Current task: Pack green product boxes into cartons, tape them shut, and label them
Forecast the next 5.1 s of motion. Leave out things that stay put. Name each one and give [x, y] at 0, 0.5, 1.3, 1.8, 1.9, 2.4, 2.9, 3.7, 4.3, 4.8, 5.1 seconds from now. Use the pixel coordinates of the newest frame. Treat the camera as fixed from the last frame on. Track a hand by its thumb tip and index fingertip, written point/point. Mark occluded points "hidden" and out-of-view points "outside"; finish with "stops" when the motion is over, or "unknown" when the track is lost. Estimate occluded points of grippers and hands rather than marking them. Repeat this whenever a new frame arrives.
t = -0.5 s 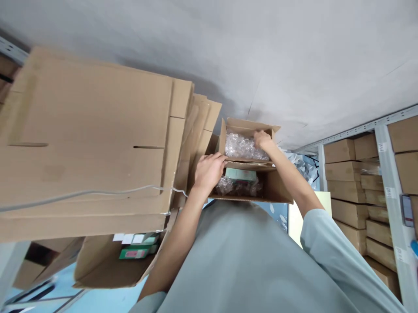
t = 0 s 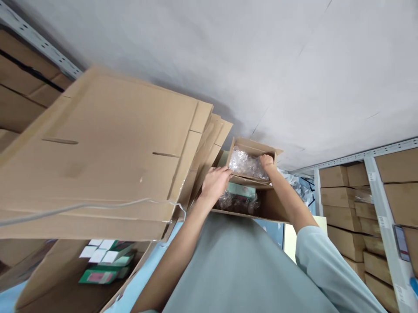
long brown cardboard carton: [247, 200] [248, 199] [251, 196] [249, 198] [249, 198] [253, 208] [286, 256] outside [359, 305] [357, 296] [356, 300]
piece of bubble wrap: [258, 167] [257, 175] [255, 195] [245, 226] stops
left hand: [230, 175]/[233, 176] [228, 175]/[232, 177] [231, 174]/[234, 172] [221, 178]/[220, 160] [217, 184]/[208, 165] [209, 197]/[204, 193] [260, 217]/[256, 215] [342, 271]/[335, 263] [352, 259]/[344, 252] [351, 260]/[347, 246] [348, 260]/[347, 253]

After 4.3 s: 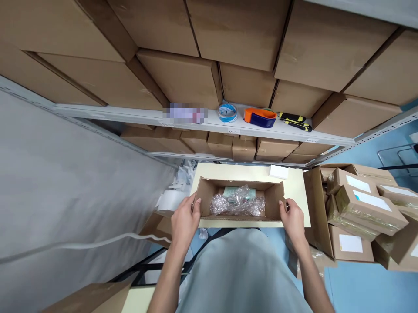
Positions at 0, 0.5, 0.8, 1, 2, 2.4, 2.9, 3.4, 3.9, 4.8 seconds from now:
left hand: [197, 199]/[199, 195] [198, 200]/[190, 191] [199, 204]/[198, 193] [194, 209]/[198, 197] [223, 211]/[199, 189] [221, 206]/[216, 192] [220, 193]/[208, 180] [221, 199]/[207, 182] [223, 192]/[210, 176] [261, 148]/[252, 131]
right hand: [281, 199]/[282, 208] [265, 179]/[268, 180] [264, 175]/[268, 177] [264, 175]/[266, 176] [264, 197]/[265, 179] [274, 195]/[268, 186] [262, 192]/[266, 187] [262, 191]/[270, 180] [266, 189]/[272, 179] [255, 122]/[263, 117]

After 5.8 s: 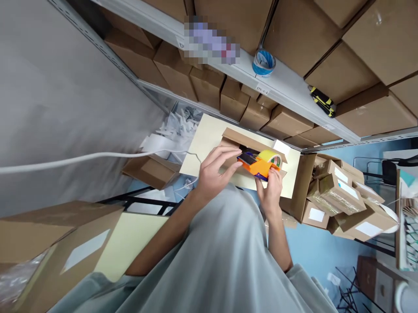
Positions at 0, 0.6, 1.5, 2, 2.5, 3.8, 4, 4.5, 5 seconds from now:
long brown cardboard carton: [248, 153] [248, 153] [248, 153] [248, 153] [248, 153] [244, 161] [243, 162] [241, 158] [241, 158]
orange and blue tape dispenser: [260, 164] [254, 175] [250, 181] [252, 191] [258, 161] [244, 151] [242, 155] stops
left hand: [240, 162]/[242, 153] [215, 178]/[221, 175] [217, 175]/[226, 170] [211, 176]/[208, 166] [214, 150]/[207, 131] unknown
right hand: [257, 177]/[259, 172] [252, 185]/[250, 182] [251, 190]/[246, 187] [256, 200]/[253, 196] [257, 170]/[266, 171] [236, 150]/[254, 157] [234, 153]/[252, 160] [236, 155]/[249, 161] [235, 155]/[247, 160]

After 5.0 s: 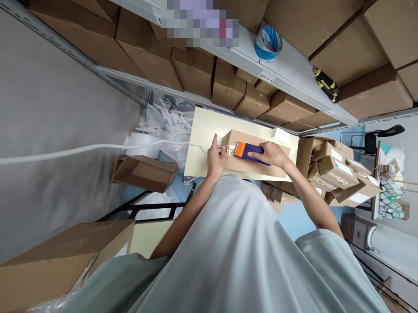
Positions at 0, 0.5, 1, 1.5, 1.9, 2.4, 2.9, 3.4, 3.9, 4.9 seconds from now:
long brown cardboard carton: [256, 156] [258, 156] [263, 156] [258, 154] [255, 153] [286, 155] [290, 156] [275, 155] [275, 155] [279, 155]
orange and blue tape dispenser: [253, 153] [253, 154] [267, 155] [312, 166] [299, 163] [298, 165] [297, 166] [297, 165] [302, 164] [297, 163]
left hand: [223, 147]/[215, 135] [246, 170]/[236, 143] [249, 168]/[237, 142] [248, 169]/[231, 139] [252, 169]/[230, 138] [296, 155]/[286, 153] [303, 160]/[292, 160] [288, 159]/[286, 160] [288, 161]/[285, 161] [295, 158]/[288, 162]
right hand: [248, 154]/[260, 157] [246, 154]/[258, 157] [262, 158]/[272, 159] [310, 168]/[315, 171] [297, 165]/[301, 166] [296, 166]/[300, 167] [297, 167]/[300, 168] [295, 165]/[298, 162] [303, 165]/[303, 164] [295, 164]/[292, 166]

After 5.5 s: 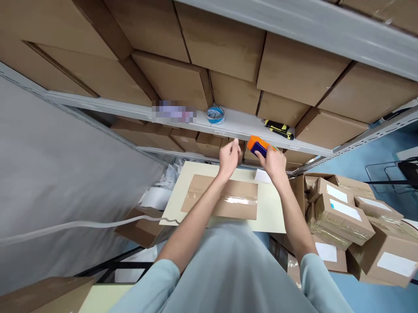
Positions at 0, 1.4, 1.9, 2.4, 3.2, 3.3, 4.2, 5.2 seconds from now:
long brown cardboard carton: [222, 197] [219, 199] [219, 199] [215, 190] [215, 181] [216, 181] [224, 190] [224, 193]
orange and blue tape dispenser: [262, 148] [247, 122] stops
left hand: [239, 138]/[240, 153] [212, 200]/[191, 184] [202, 196]/[202, 187] unknown
right hand: [258, 151]/[267, 152] [239, 197]/[263, 189] [250, 195]/[250, 191] [241, 214]/[247, 197] [249, 190]/[253, 178] [249, 187]/[253, 177] [254, 218]/[253, 212] [273, 183]/[270, 184]

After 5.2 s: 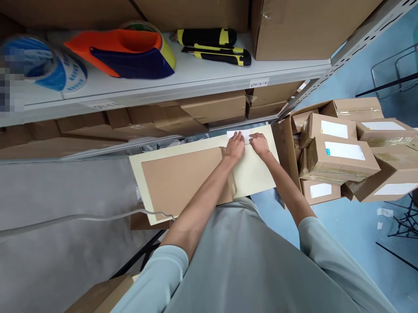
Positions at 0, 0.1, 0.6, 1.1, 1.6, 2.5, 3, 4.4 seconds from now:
white shipping label: [242, 136] [241, 136] [241, 137] [240, 138] [240, 140] [221, 139] [217, 140] [64, 285]
left hand: [241, 147]/[244, 138] [240, 149]/[244, 142] [241, 152]/[244, 145] [241, 154]/[245, 146] [240, 151]/[245, 144] [209, 133]/[208, 135] [207, 135]/[208, 137] [132, 254]/[154, 232]
right hand: [252, 142]/[250, 143] [252, 142]/[249, 143] [252, 143]/[249, 143] [253, 144]/[249, 145] [252, 143]/[249, 143] [230, 142]/[229, 133] [230, 142]/[230, 133] [159, 221]/[181, 214]

